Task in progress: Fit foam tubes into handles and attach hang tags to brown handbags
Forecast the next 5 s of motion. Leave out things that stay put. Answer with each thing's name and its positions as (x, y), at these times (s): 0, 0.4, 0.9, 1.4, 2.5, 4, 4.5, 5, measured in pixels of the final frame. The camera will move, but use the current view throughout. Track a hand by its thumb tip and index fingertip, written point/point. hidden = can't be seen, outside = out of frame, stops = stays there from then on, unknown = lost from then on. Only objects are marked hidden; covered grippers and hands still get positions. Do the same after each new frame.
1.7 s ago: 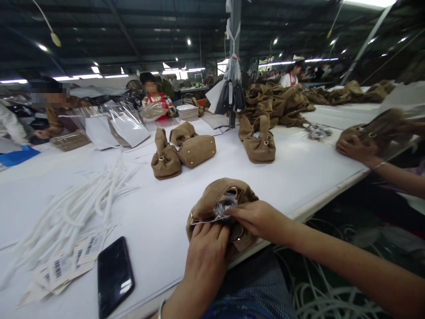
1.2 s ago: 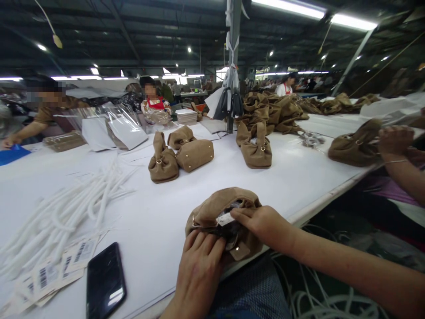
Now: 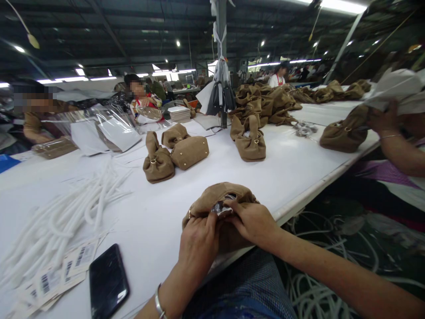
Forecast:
brown suede handbag: (220, 214) (223, 214) (222, 220) (222, 222) (233, 267) (202, 225) (196, 257) (212, 269)
left hand: (214, 221)/(216, 217) (214, 219)/(216, 206) (212, 191)/(215, 186) (219, 200)/(223, 193) (217, 252)/(228, 231) (194, 215)/(197, 201) (191, 217)/(197, 203) (195, 227)/(200, 206)
right hand: (229, 216)/(225, 204) (232, 239)/(225, 215) (229, 232)/(221, 212) (229, 232)/(224, 216) (241, 251)/(232, 243) (207, 221)/(209, 199) (213, 256)/(204, 246) (213, 255)/(202, 245)

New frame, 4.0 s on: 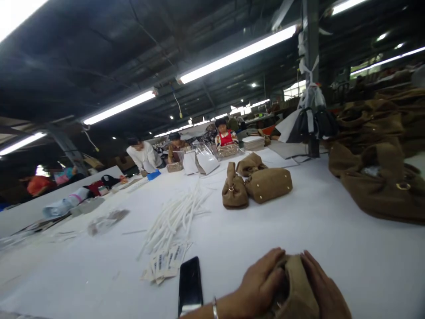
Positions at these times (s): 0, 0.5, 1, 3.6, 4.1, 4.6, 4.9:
brown suede handbag: (294, 292) outside outside outside (280, 305) (270, 291) (269, 287)
left hand: (282, 271)/(282, 250) (278, 272)/(284, 255) (286, 290)/(291, 262) (256, 245)/(255, 232) (258, 236)/(254, 222) (255, 233)/(253, 220) (199, 220)/(195, 213)
right hand: (301, 291)/(305, 258) outside outside (288, 271)/(289, 244) unknown

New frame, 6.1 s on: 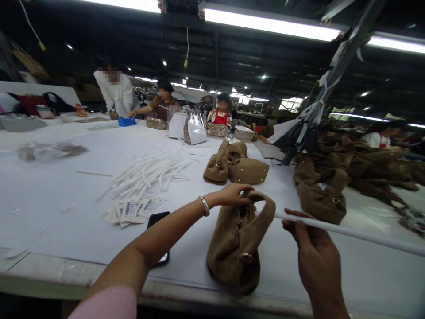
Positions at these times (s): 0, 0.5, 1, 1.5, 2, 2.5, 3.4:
brown suede handbag: (237, 244) (242, 256) (241, 257) (241, 259) (239, 258) (239, 259) (243, 261)
white foam tube: (349, 232) (326, 259) (310, 262) (309, 261) (289, 263) (282, 262) (325, 272)
left hand: (253, 204)/(256, 192) (253, 205)/(256, 200) (251, 205)/(254, 203) (250, 208)/(258, 198) (242, 211)/(256, 196) (242, 214)/(254, 195) (248, 207)/(256, 202)
right hand: (296, 218)/(292, 213) (278, 223)/(277, 215) (272, 229)/(272, 220) (263, 225)/(263, 215) (253, 221)/(251, 210) (248, 214)/(249, 208) (306, 241)/(287, 224)

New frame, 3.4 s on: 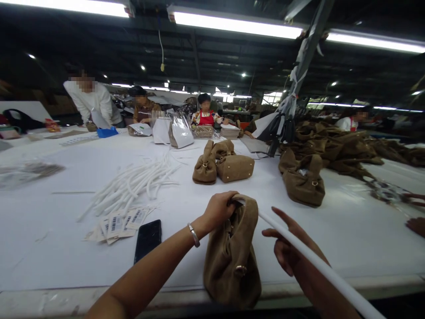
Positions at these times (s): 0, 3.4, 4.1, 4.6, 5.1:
brown suede handbag: (232, 255) (241, 214) (216, 258) (205, 255) (199, 256)
white foam tube: (305, 251) hidden (262, 252) (256, 243) (257, 217)
left hand: (235, 202)/(242, 196) (235, 215)/(236, 199) (255, 228)/(251, 217) (257, 238)/(252, 231) (247, 238)/(240, 233)

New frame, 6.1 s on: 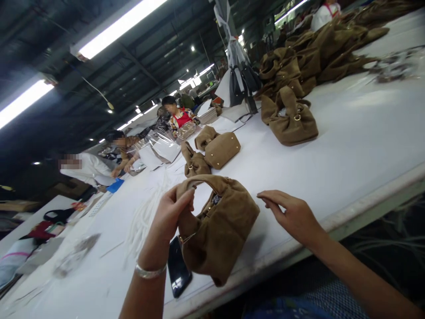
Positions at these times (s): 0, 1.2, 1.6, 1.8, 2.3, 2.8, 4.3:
brown suede handbag: (219, 229) (156, 102) (183, 132) stops
brown suede handbag: (293, 121) (293, 121) (293, 121) (293, 121) (284, 124) (242, 198) (242, 228)
left hand: (194, 190)/(194, 191) (186, 116)/(185, 116) (251, 198)/(255, 193) (247, 197)/(253, 195) (245, 197)/(250, 195) (224, 199)/(222, 189) (252, 258)/(245, 246)
right hand: (267, 201)/(257, 197) (277, 208)/(270, 207) (276, 194)/(271, 192) (278, 142)/(276, 136) (269, 111)/(273, 108) (233, 163)/(237, 169) (240, 247)/(238, 247)

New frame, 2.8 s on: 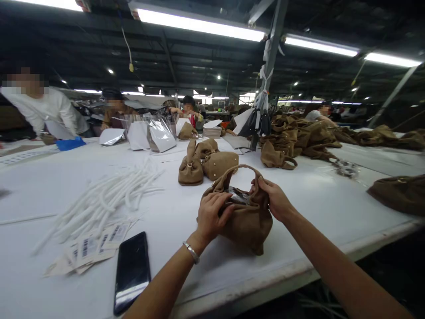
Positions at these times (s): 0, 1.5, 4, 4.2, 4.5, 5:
brown suede handbag: (240, 213) (236, 242) (238, 250) stops
white hang tag with string: hidden hidden hidden hidden (257, 312) outside
left hand: (231, 206)/(232, 195) (257, 272)/(246, 259) unknown
right hand: (257, 176)/(252, 183) (238, 259)/(234, 259) unknown

